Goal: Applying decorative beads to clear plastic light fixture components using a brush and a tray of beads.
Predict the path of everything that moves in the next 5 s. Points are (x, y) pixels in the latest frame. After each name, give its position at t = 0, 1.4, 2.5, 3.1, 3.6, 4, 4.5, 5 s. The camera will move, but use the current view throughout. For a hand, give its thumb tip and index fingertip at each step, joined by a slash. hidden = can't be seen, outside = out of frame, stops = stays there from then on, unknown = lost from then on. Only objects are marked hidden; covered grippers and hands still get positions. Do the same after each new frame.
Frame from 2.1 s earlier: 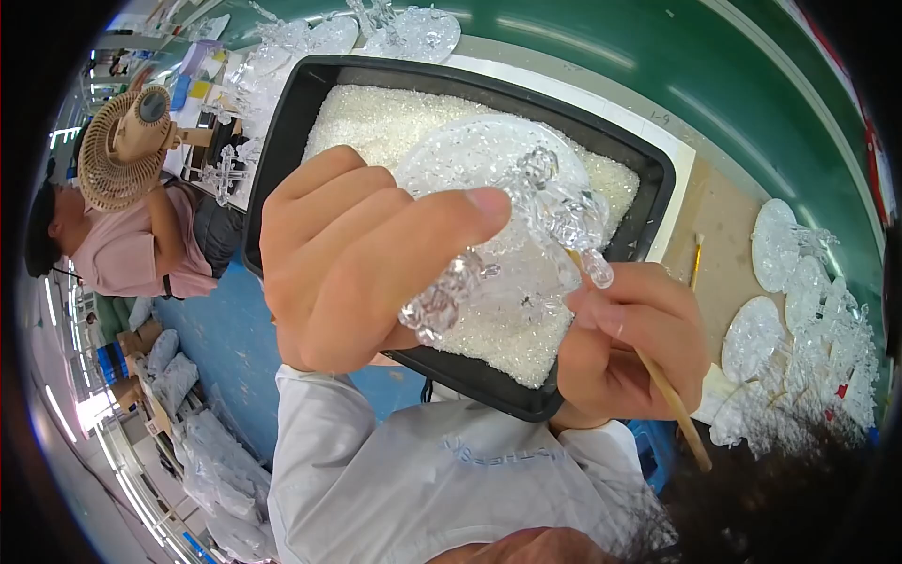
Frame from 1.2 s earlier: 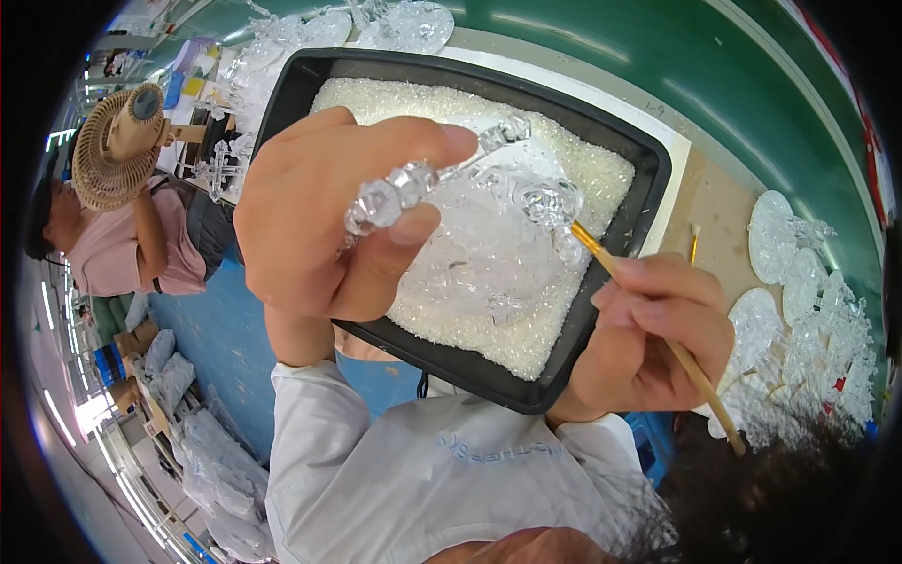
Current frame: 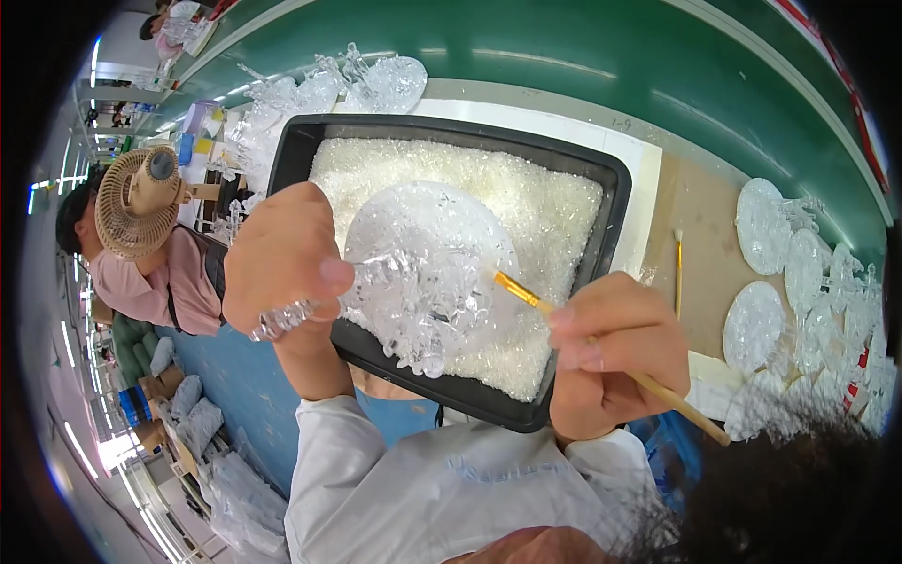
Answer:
wooden brush with gold ferrule: (609, 352) (583, 345) (615, 341) (587, 342) (596, 359) (594, 352) (581, 342) (569, 343)
clear plastic ornament with round base: (420, 275) (416, 297) (396, 263) (397, 261) (398, 261) (395, 260) (396, 257) (410, 257)
left hand: (359, 281)/(331, 273) (383, 345)/(384, 324) (312, 253)/(314, 201) (293, 245)/(290, 194) (292, 238)/(286, 174) (296, 233)/(287, 175) (354, 260)/(320, 190) (409, 277)/(366, 221)
right hand: (544, 343)/(574, 338) (525, 346)/(545, 343) (585, 366)/(633, 368) (562, 350)/(578, 349) (557, 355)/(574, 362) (553, 352)/(573, 355) (549, 349)/(566, 342) (523, 335)/(540, 332)

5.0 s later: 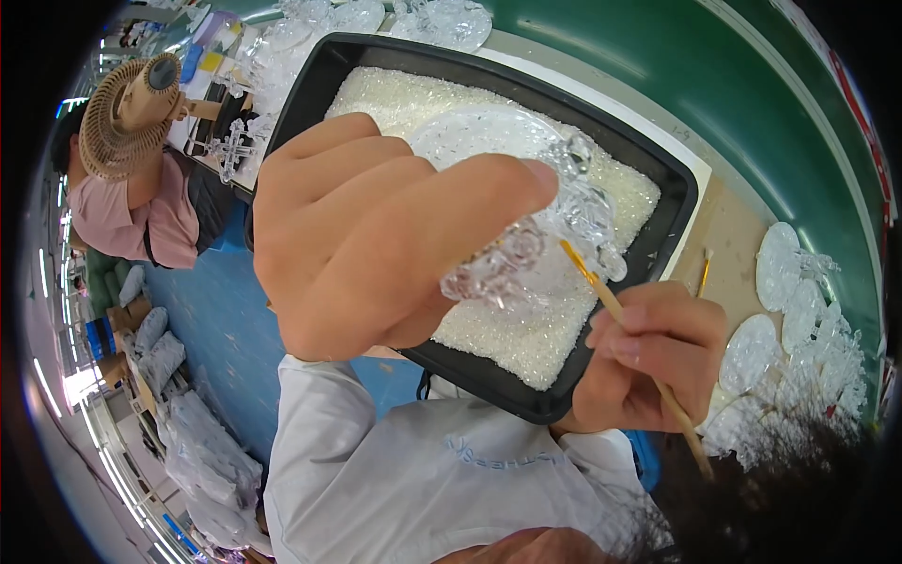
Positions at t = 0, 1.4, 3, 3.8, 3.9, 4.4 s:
wooden brush with gold ferrule: (641, 350) (628, 372) (576, 375) (627, 385) (629, 386) (608, 362)
clear plastic ornament with round base: (519, 226) (521, 221) (490, 203) (492, 196) (497, 190) (483, 150)
left hand: (508, 250)/(468, 164) (506, 267)/(449, 162) (439, 91)/(429, 28) (441, 100)/(434, 39) (436, 95)/(413, 35) (417, 114)/(408, 88)
right hand: (587, 331)/(620, 335) (581, 355)/(596, 356) (524, 387)/(562, 376) (592, 383)/(632, 389) (593, 385)/(628, 390) (573, 322)/(590, 331)

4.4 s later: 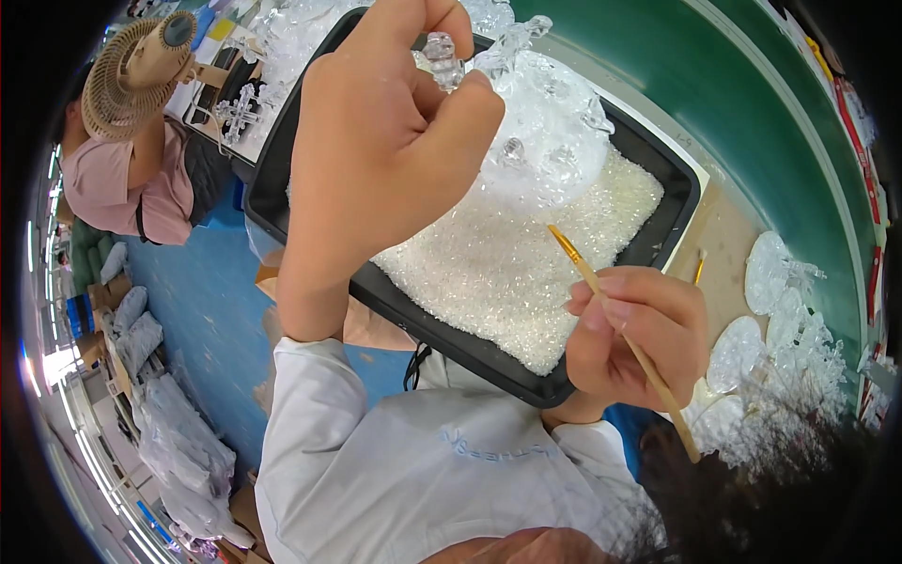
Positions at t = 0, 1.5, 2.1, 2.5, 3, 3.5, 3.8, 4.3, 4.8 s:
wooden brush with gold ferrule: (627, 336) (575, 322) (566, 313) (562, 317) (576, 348) (668, 351) (684, 363) (686, 325) (685, 330)
clear plastic ornament with round base: (528, 124) (541, 137) (546, 136) (550, 141) (536, 144) (542, 142) (546, 156) (562, 174) (591, 193)
left hand: (469, 82)/(466, 56) (467, 83)/(469, 79) (479, 91)/(478, 81) (489, 96)/(484, 84) (465, 117)/(470, 90) (493, 136)/(500, 105) (495, 166)/(501, 143) (466, 203)/(458, 190) (492, 232)/(451, 233)
right hand: (593, 298)/(613, 304) (546, 290)/(553, 299) (535, 286)/(544, 291) (529, 282)/(537, 282) (537, 313)/(556, 315) (631, 339)/(665, 346) (651, 355)/(681, 364) (655, 299)/(679, 305) (655, 299)/(682, 308)

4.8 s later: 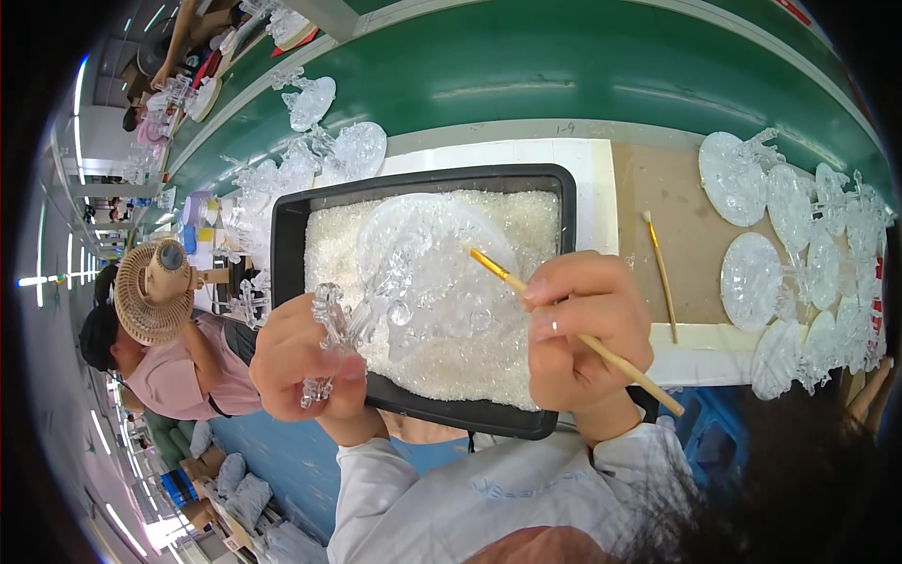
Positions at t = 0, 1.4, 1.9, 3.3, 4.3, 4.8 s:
wooden brush with gold ferrule: (575, 327) (610, 247) (599, 249) (510, 227) (464, 219) (425, 248)
clear plastic ornament with round base: (423, 275) (583, 56) stops
clear plastic ornament with round base: (310, 102) (365, 77) (374, 50) (354, 291) (368, 293) (374, 285)
left hand: (352, 345)/(336, 354) (350, 44)/(336, 32) (336, 31)/(339, 19) (332, 274)/(341, 247) (357, 315)/(362, 267) (289, 300)/(297, 291)
right hand: (535, 316)/(541, 316) (621, 233)/(621, 219) (619, 237)/(619, 222) (497, 251)/(503, 250) (453, 238)/(447, 233) (417, 255)/(403, 238)

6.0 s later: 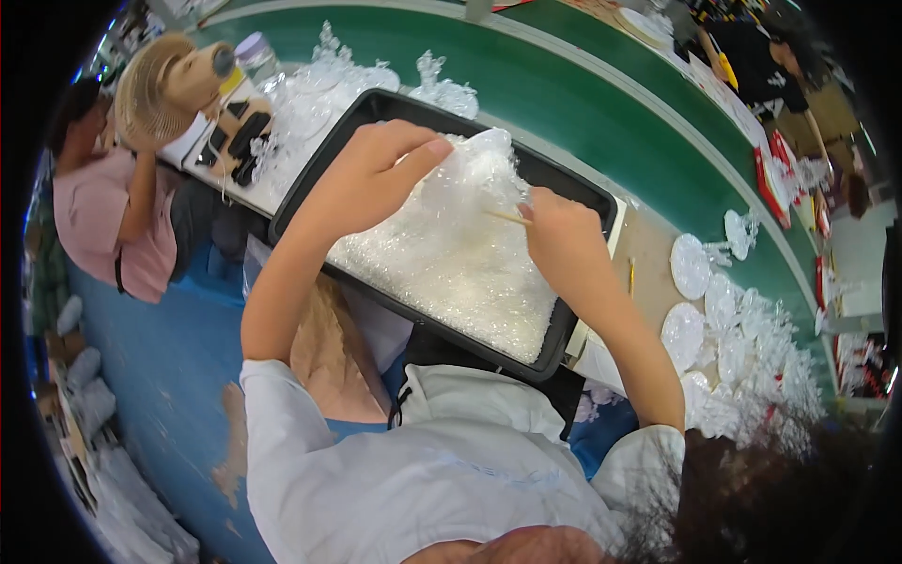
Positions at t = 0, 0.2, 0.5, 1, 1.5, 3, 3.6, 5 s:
wooden brush with gold ferrule: (533, 224) (527, 242) (511, 252) (508, 241) (495, 245) (614, 285) (561, 291) (538, 292)
clear plastic ornament with round base: (476, 172) (481, 172) (470, 176) (442, 171) (418, 177) (510, 200) (518, 189) (532, 192)
left hand: (429, 144)/(436, 150) (435, 135)/(454, 134) (417, 171)/(445, 136) (405, 188)/(409, 121) (365, 195)/(367, 125) (501, 126)/(505, 114) (497, 128)/(504, 114) (516, 138)/(525, 129)
right hand: (532, 215)/(536, 198) (543, 220)/(546, 197) (529, 226)/(534, 199) (509, 219)/(517, 213) (494, 223)/(494, 199) (659, 298)/(611, 277) (539, 293)/(548, 283) (514, 293)/(536, 284)

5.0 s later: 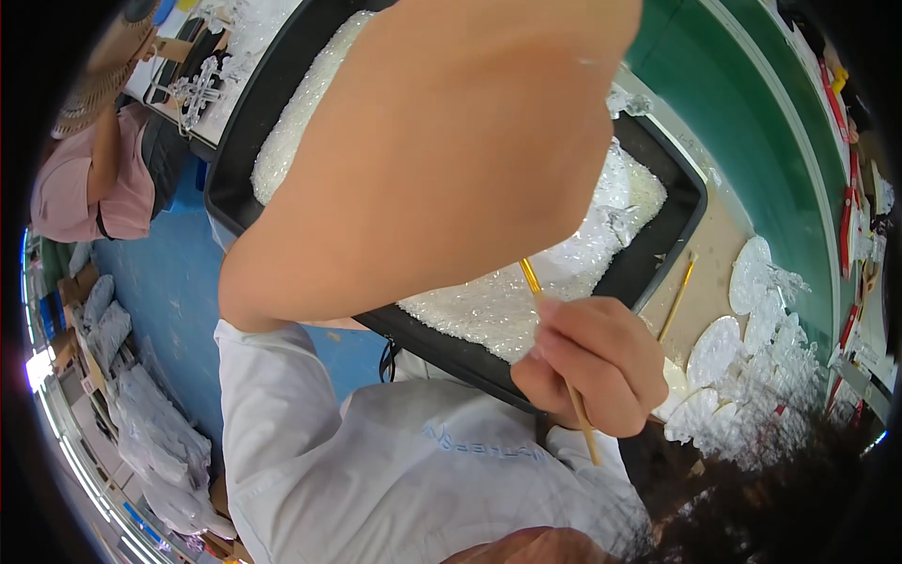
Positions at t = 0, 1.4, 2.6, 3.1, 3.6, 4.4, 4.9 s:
wooden brush with gold ferrule: (560, 352) (605, 343) (641, 353) (641, 361) (634, 347) (636, 364) (635, 380)
clear plastic ornament with round base: (599, 211) (674, 216) (683, 251) (676, 246) (677, 234) stops
left hand: (587, 75)/(617, 64) (649, 207)/(642, 120) (671, 248)/(671, 147) (653, 232)/(667, 146) (651, 236)/(659, 143) (653, 247)/(644, 127) (651, 222)/(640, 116)
right hand: (523, 344)/(560, 337) (569, 325)/(602, 337) (615, 328)/(640, 340) (609, 333)/(632, 343) (609, 333)/(628, 347) (611, 364)/(639, 367) (607, 369)/(628, 376)

